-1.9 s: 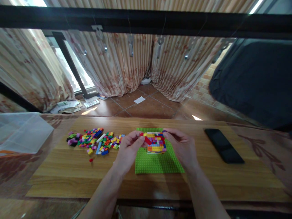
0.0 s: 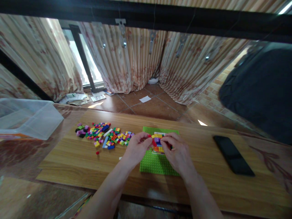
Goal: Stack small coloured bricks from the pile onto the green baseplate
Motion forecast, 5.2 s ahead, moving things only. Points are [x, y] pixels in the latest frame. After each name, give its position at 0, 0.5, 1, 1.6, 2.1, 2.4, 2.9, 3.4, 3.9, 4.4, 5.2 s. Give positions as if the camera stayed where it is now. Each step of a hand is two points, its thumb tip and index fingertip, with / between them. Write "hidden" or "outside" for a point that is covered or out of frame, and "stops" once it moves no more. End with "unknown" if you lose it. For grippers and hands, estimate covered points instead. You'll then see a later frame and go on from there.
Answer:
long red brick: [154, 143] [155, 146] [157, 145] [159, 146] [159, 146] [154, 143] stops
small yellow brick: [153, 136] [154, 138] [157, 139] [160, 140] [160, 139] [169, 137] [162, 140] [162, 140] [162, 140] hidden hidden
left hand: [155, 139]/[154, 141] [155, 141]/[155, 143] [158, 142]/[157, 143] [160, 144]/[162, 146] [161, 143]/[161, 146] [154, 140]/[154, 144] [152, 140]/[153, 146] stops
right hand: [162, 140]/[159, 143] [162, 140]/[158, 143] [161, 140]/[158, 139] [162, 140]/[159, 143] [161, 141]/[159, 141] [169, 137]/[167, 137] [164, 141]/[160, 141] [163, 140]/[160, 141] [165, 139]/[163, 141] [164, 136]/[167, 131] [161, 137]/[164, 132]

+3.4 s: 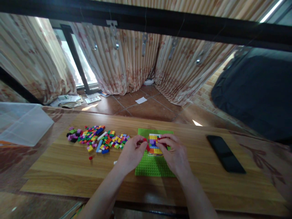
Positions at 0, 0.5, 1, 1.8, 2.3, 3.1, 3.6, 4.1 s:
long red brick: [148, 147] [148, 148] [148, 147] [149, 146] [148, 145] [148, 146] [132, 138] [133, 150]
left hand: [147, 143]/[148, 148] [147, 143]/[148, 148] [147, 143]/[148, 148] [146, 144]/[148, 147] [146, 144]/[149, 147] [149, 144]/[149, 147] [131, 140]/[131, 145] [116, 143]/[116, 145]
right hand: [158, 142]/[156, 143] [161, 141]/[158, 143] [159, 138]/[162, 132] [157, 139]/[160, 134] [155, 139]/[158, 134] [165, 135]/[160, 136] [160, 140]/[161, 136] [160, 140]/[162, 136]

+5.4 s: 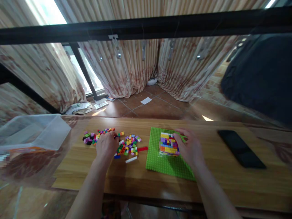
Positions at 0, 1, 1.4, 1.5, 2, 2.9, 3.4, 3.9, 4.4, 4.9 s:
long blue brick: hidden [173, 137] [186, 137] [187, 137] [177, 143] [176, 143] stops
left hand: [117, 137]/[116, 137] [167, 140]/[166, 135] [160, 141]/[159, 138] [160, 141]/[160, 139] [165, 145]/[168, 139] [169, 150]/[174, 141] [170, 150]/[174, 142] [171, 150]/[174, 143] [167, 146]/[169, 137] [130, 125]/[129, 121]
right hand: [176, 134]/[174, 130] [173, 141]/[170, 135] [187, 139]/[184, 136] [187, 140]/[184, 137] [179, 146]/[176, 142] [178, 141]/[177, 139] [177, 140]/[177, 142] [176, 140]/[177, 142] [183, 136]/[183, 140] [164, 147]/[161, 148]

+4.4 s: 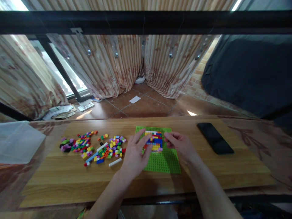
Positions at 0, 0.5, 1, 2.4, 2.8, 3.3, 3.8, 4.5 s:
small yellow brick: hidden hidden hidden [130, 144] [157, 131] [153, 138] stops
left hand: [149, 145]/[151, 135] [110, 128]/[110, 124] [101, 131]/[102, 128] [132, 144]/[134, 140] [128, 140]/[128, 137] [132, 138]/[132, 137] stops
right hand: [164, 133]/[164, 137] [145, 146]/[142, 147] [124, 157]/[117, 160] [134, 145]/[132, 146] [159, 133]/[159, 131] [156, 138]/[152, 138] [155, 139]/[151, 139] [155, 139]/[152, 142]

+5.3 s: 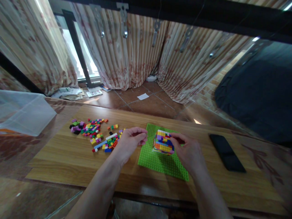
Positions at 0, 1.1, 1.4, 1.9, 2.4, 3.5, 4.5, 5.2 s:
small green brick: hidden [154, 139] [157, 139] [168, 138] [166, 142] [166, 142] hidden hidden
left hand: [149, 135]/[148, 135] [158, 140]/[157, 138] [161, 142]/[160, 137] [162, 142]/[162, 145] [153, 136]/[155, 137] [153, 138]/[155, 140] [163, 141]/[167, 143] [163, 140]/[166, 144]
right hand: [172, 138]/[168, 136] [170, 135]/[168, 135] [159, 141]/[156, 138] [169, 138]/[167, 137] [166, 142]/[165, 141] [166, 142]/[164, 144] [177, 134]/[174, 135] [172, 136]/[170, 136]

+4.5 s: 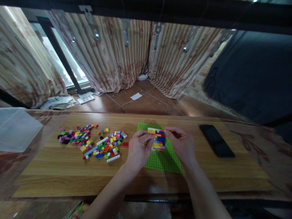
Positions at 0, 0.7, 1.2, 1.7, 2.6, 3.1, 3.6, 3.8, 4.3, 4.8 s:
long red brick: [125, 144] [125, 144] [125, 144] [125, 144] [125, 144] [125, 144] [125, 144] [128, 145] [141, 138] [156, 141]
left hand: [153, 139]/[157, 141] [153, 138]/[156, 142] [153, 139]/[156, 143] [124, 133]/[129, 132] [116, 157]/[116, 161] [121, 151]/[121, 153] [123, 145]/[128, 145] [124, 146]/[129, 146] [141, 139]/[143, 140] [156, 141]/[158, 141]
right hand: [165, 130]/[163, 131] [162, 133]/[160, 132] [161, 134]/[159, 134] [165, 131]/[163, 132] [166, 130]/[164, 131] [166, 130]/[164, 131] [165, 131]/[164, 132] [166, 130]/[165, 131] [165, 132]/[162, 131] [160, 141]/[157, 142]

